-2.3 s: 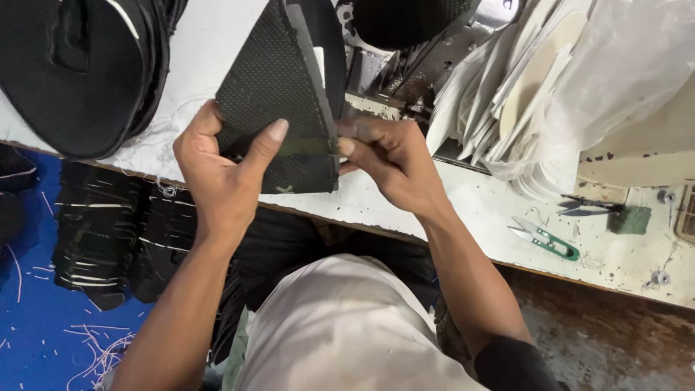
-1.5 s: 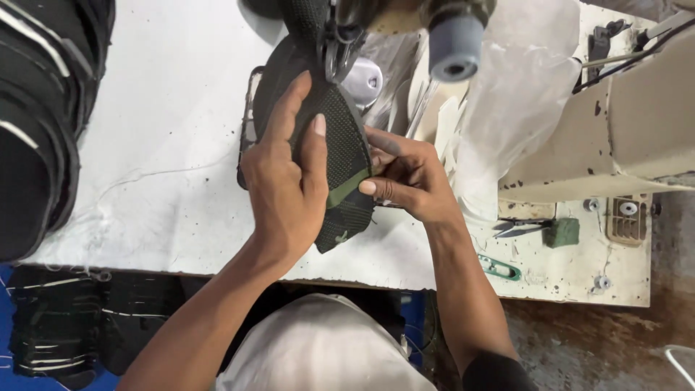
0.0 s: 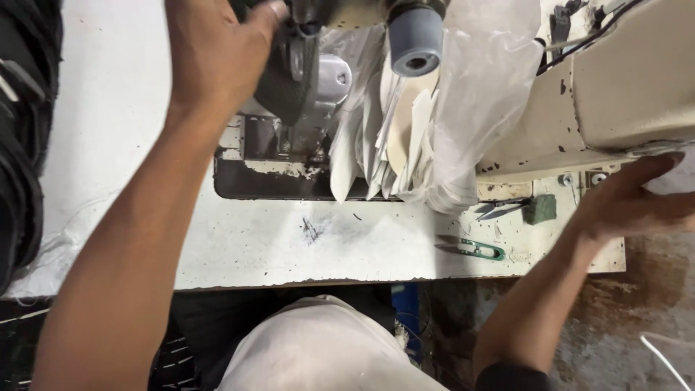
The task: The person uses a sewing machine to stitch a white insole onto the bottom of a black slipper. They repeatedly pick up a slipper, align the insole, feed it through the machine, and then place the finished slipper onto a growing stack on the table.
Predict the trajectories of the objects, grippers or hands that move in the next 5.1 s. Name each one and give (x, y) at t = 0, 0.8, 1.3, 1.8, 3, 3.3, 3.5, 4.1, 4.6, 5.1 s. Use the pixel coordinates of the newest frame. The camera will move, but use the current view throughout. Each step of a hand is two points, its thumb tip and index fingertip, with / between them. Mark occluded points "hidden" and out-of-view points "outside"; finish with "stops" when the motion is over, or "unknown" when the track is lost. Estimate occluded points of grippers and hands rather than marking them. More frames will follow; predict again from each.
black slipper upper: (280, 71) (263, 35) stops
black slipper upper: (11, 223) outside outside (183, 179) (167, 204) (191, 194) (257, 166) (254, 119) (268, 71) (287, 42)
white insole piece: hidden hidden (486, 123) (486, 125) (153, 193) (210, 172) (290, 142) (312, 93) (321, 111) (321, 84)
left hand: (279, 11)/outside outside outside (184, 277)/(177, 261) (141, 256)/(111, 245) (159, 213)/(93, 167) (245, 170)/(228, 124) (254, 60)/outside (284, 78)/(275, 8) outside
right hand: (662, 155)/(688, 150) (447, 128)/(452, 131) (492, 137)/(489, 133) (464, 163)/(500, 123) (203, 255)/(192, 238) (238, 242)/(228, 195) (305, 206)/(296, 157) (295, 178)/(312, 128) (320, 110)/(355, 87) (678, 159)/outside

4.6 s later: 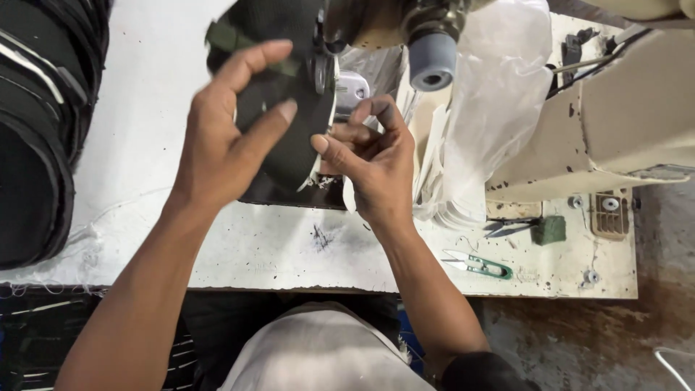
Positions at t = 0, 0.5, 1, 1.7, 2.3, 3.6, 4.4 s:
black slipper upper: (277, 103) (297, 79) (297, 89) (244, 116) stops
black slipper upper: (27, 195) (27, 195) (27, 195) (7, 196) (29, 188) (133, 191) (208, 209)
white insole piece: (324, 141) (325, 117) (321, 109) hidden hidden hidden hidden
white insole piece: hidden hidden hidden (489, 176) (454, 168) (389, 201) (223, 193)
left hand: (291, 111)/(286, 51) (303, 36)/(300, 12) (300, 18)/(292, 10) outside outside (123, 245)/(94, 215) (196, 245)/(142, 234)
right hand: (322, 140)/(356, 121) (666, 201)/outside (567, 176)/(574, 166) (519, 185)/(500, 164) (442, 207)/(461, 179) (381, 232)/(388, 217) (246, 256)/(247, 238)

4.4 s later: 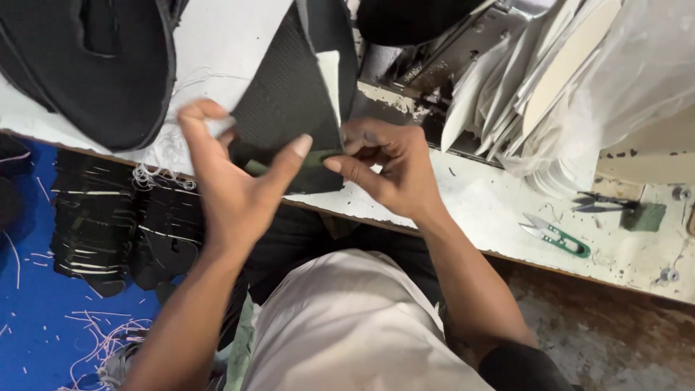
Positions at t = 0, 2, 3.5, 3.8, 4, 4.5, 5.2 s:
black slipper upper: (293, 109) outside outside stops
black slipper upper: (92, 67) (92, 67) (98, 42) (180, 46) (235, 50) (294, 66) (272, 110)
white insole piece: hidden hidden hidden hidden hidden (627, 81) (307, 98)
left hand: (296, 134)/(241, 109) outside outside unknown

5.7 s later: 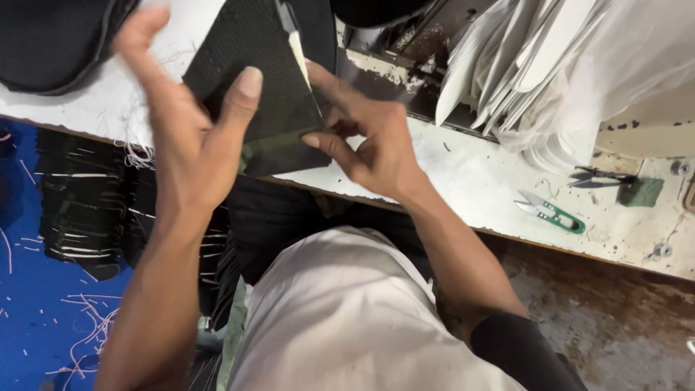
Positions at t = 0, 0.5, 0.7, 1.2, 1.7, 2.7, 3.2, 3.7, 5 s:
black slipper upper: (266, 92) (400, 45) (450, 23) outside outside outside outside stops
black slipper upper: (54, 38) (54, 38) (54, 38) (54, 38) (54, 38) (54, 38) outside hidden (273, 94)
white insole piece: hidden hidden hidden hidden hidden hidden hidden (573, 0) (306, 61)
left hand: (258, 74)/(184, 21) (415, 19)/outside outside (404, 8)/outside outside outside outside unknown
right hand: (309, 135)/(315, 82) (419, 115)/(435, 39) (445, 97)/(462, 17) outside (545, 10)/outside (587, 36)/(641, 6) (515, 32)/outside (515, 53)/outside (340, 94)/(339, 77)

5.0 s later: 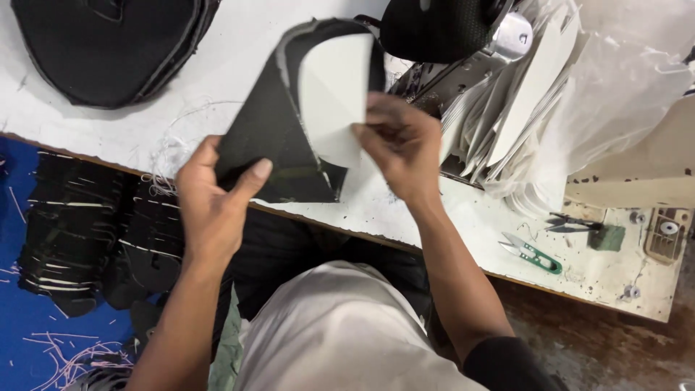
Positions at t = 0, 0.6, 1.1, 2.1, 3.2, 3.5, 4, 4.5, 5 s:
black slipper upper: (285, 125) (284, 104) (282, 100) (433, 77) outside outside outside outside outside
black slipper upper: (109, 49) (109, 49) (109, 49) (109, 49) (109, 49) (109, 49) (109, 49) outside outside
white insole piece: (335, 98) (354, 101) (312, 92) hidden hidden hidden hidden hidden hidden
white insole piece: hidden hidden hidden hidden hidden hidden hidden (550, 114) (567, 145)
left hand: (268, 161)/(253, 142) (275, 155)/(265, 132) (285, 142)/(254, 137) (466, 25)/outside outside outside outside outside outside
right hand: (361, 130)/(362, 114) (367, 124)/(378, 97) (331, 161)/(321, 138) (467, 116)/(478, 62) (550, 90)/(580, 78) unknown

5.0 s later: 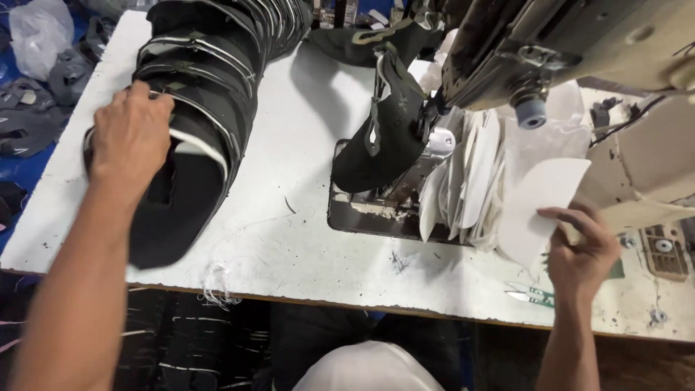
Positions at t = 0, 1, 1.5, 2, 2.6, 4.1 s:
black slipper upper: (174, 190) (291, 191) (279, 201) (311, 209) (388, 194) (384, 135)
white insole piece: (541, 206) (483, 222) (303, 195) (346, 193) (450, 166) hidden
left hand: (147, 113)/(152, 111) (323, 231)/(306, 219) (285, 240)/(280, 235) (324, 207)/(292, 173) (424, 164)/(415, 133) (414, 107)/(410, 82)
right hand: (554, 230)/(546, 216) (488, 236)/(490, 219) (328, 225)/(322, 211) (351, 241)/(347, 200) (447, 213)/(441, 169) unknown

